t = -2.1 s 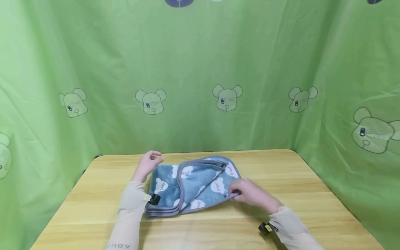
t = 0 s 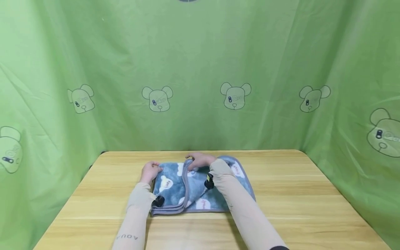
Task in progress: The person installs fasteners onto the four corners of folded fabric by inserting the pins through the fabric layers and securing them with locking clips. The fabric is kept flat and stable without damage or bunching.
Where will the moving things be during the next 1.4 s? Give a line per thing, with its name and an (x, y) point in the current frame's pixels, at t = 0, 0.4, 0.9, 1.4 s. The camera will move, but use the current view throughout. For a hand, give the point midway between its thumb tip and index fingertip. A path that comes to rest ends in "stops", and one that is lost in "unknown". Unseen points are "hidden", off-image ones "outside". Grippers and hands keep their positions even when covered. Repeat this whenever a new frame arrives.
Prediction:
right hand: (197, 164) (200, 167) (213, 163) unknown

